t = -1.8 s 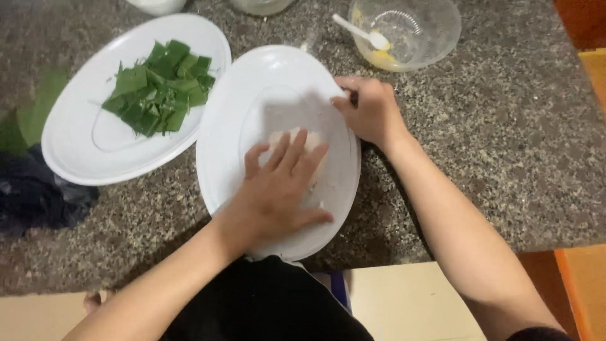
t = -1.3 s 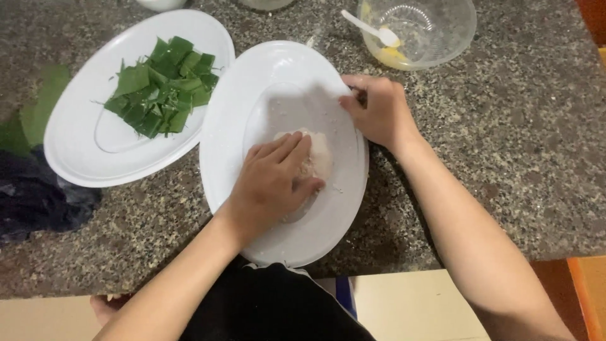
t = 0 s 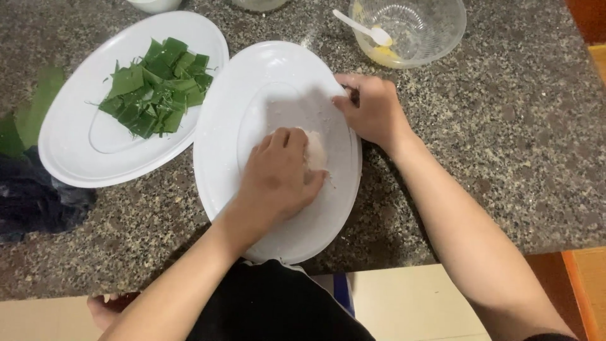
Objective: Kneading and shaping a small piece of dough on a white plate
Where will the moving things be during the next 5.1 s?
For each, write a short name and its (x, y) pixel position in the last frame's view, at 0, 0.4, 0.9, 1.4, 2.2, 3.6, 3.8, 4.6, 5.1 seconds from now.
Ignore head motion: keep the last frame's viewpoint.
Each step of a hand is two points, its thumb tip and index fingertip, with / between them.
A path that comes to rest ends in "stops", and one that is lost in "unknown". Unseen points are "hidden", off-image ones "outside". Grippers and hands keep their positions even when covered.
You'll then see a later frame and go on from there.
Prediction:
white dough piece: (299, 155) (295, 156) (296, 158) (278, 145) (250, 132) (300, 99) (301, 96) (302, 91) (281, 154)
left hand: (322, 172)/(303, 147) (314, 169)/(302, 147) (318, 163)/(301, 146) (284, 130)/(277, 121) (251, 132)/(239, 96) (294, 185)/(265, 131) (289, 182)/(270, 135) (277, 187)/(292, 175) (245, 189)/(270, 185)
right hand: (337, 97)/(338, 79) (338, 98)/(339, 79) (335, 96)/(335, 78) (334, 96)/(334, 76) (310, 86)/(315, 61) (299, 104)/(300, 93) (300, 100)/(302, 87) (304, 99)/(307, 85) (294, 163)/(260, 141)

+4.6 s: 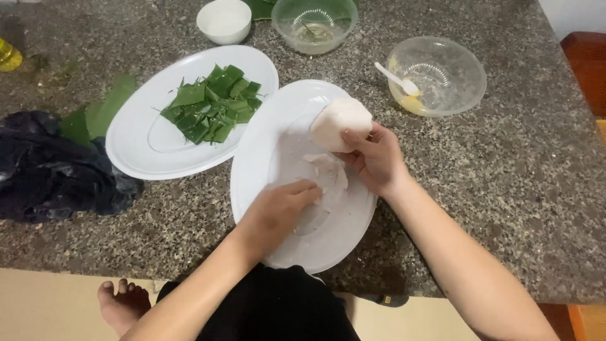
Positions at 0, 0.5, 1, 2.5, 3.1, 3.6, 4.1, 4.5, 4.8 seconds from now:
white dough piece: (341, 125) (316, 176) (321, 176) (315, 180) (313, 178) (313, 178) (310, 177) (311, 179) (306, 177)
left hand: (308, 204)/(322, 196) (283, 201)/(306, 200) (325, 190)/(331, 177) (321, 203)/(309, 166) (318, 200)/(305, 165) (317, 201)/(305, 164) (316, 200)/(304, 163) (317, 200)/(304, 163) (318, 202)/(301, 159)
right hand: (343, 131)/(345, 120) (325, 185)/(301, 161) (334, 202)/(330, 152) (332, 210)/(322, 167) (333, 187)/(328, 175) (341, 182)/(337, 181) (336, 186)/(329, 181) (335, 177)/(328, 172) (313, 190)/(299, 183)

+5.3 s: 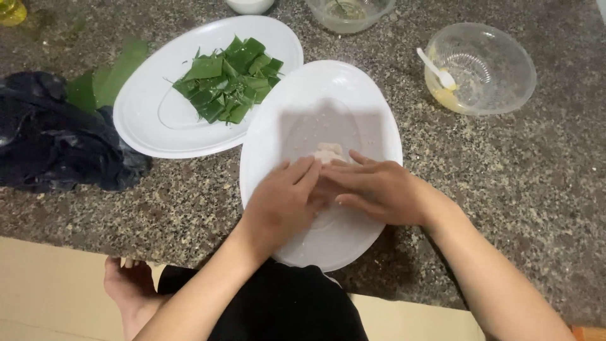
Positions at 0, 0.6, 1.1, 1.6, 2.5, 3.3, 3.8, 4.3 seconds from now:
left hand: (322, 204)/(318, 164) (322, 166)/(330, 152) (306, 150)/(333, 154) (290, 166)/(296, 165) (334, 208)/(336, 184) (331, 222)/(336, 181) (326, 206)/(325, 180) (320, 205)/(316, 179)
right hand: (335, 198)/(320, 176) (334, 194)/(325, 183) (339, 194)/(329, 183) (339, 194)/(329, 181) (344, 183)/(341, 174) (343, 179)/(340, 169) (343, 172)/(341, 159) (347, 182)/(338, 157)

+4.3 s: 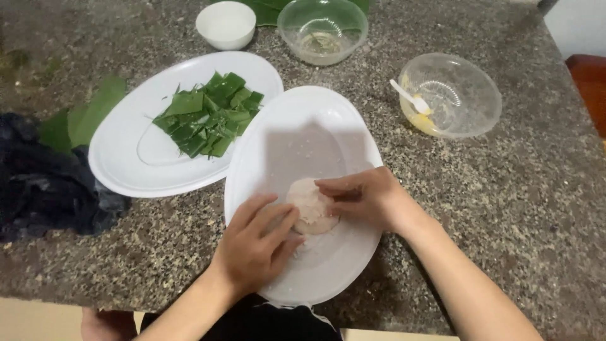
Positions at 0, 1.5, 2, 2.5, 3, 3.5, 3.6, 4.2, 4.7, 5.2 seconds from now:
left hand: (304, 239)/(299, 213) (309, 241)/(314, 220) (306, 243)/(306, 221) (310, 254)/(307, 177) (312, 238)/(308, 182) (314, 234)/(310, 182) (314, 233)/(311, 183) (317, 239)/(313, 183) (310, 229)/(316, 186) (312, 229)/(317, 185)
right hand: (331, 212)/(321, 187) (339, 234)/(314, 204) (327, 233)/(315, 193) (303, 242)/(309, 170) (314, 238)/(308, 169) (319, 231)/(311, 168) (320, 231)/(311, 167) (313, 234)/(314, 159) (385, 225)/(373, 136) (377, 214)/(372, 131)

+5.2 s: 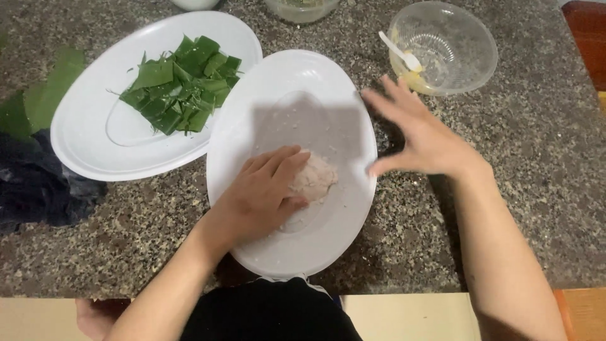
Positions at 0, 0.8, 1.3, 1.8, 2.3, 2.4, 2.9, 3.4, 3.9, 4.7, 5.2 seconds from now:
white dough piece: (310, 177) (306, 176) (304, 178) (304, 177) (304, 178) (305, 177) (304, 176) (304, 178) (301, 175) (296, 169) (296, 164)
left hand: (303, 200)/(305, 154) (302, 200)/(305, 156) (302, 201)/(305, 157) (301, 202)/(306, 160) (303, 200)/(305, 159) (303, 201)/(305, 159) (308, 198)/(306, 160) (308, 197)/(308, 159) (309, 192)/(307, 155) (300, 181)/(300, 146) (296, 169)/(294, 143)
right hand: (369, 178)/(360, 90) (341, 188)/(327, 105) (331, 169)/(317, 89) (326, 150)/(320, 106) (327, 190)/(315, 157) (326, 188)/(316, 159) (318, 191)/(319, 162) (317, 194)/(325, 166) (311, 199)/(322, 165) (318, 207)/(313, 147) (315, 186)/(312, 154)

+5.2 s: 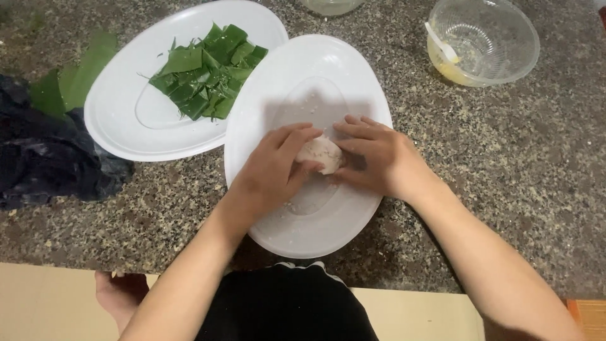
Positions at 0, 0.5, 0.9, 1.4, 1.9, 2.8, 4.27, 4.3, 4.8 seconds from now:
white dough piece: (318, 154) (323, 141) (320, 149) (322, 156) (320, 146) (329, 146) (297, 171) stops
left hand: (320, 159)/(319, 134) (322, 161)/(315, 129) (317, 157)/(308, 127) (316, 151)/(313, 133) (307, 153)/(309, 129) (309, 161)/(313, 126) (351, 162)/(353, 159) (351, 162)/(354, 158) (340, 190)/(355, 178)
right hand: (335, 177)/(334, 146) (340, 149)/(345, 133) (346, 136)/(341, 137) (325, 156)/(329, 138) (337, 157)/(334, 117) (333, 156)/(332, 120) (385, 119)/(391, 92) stops

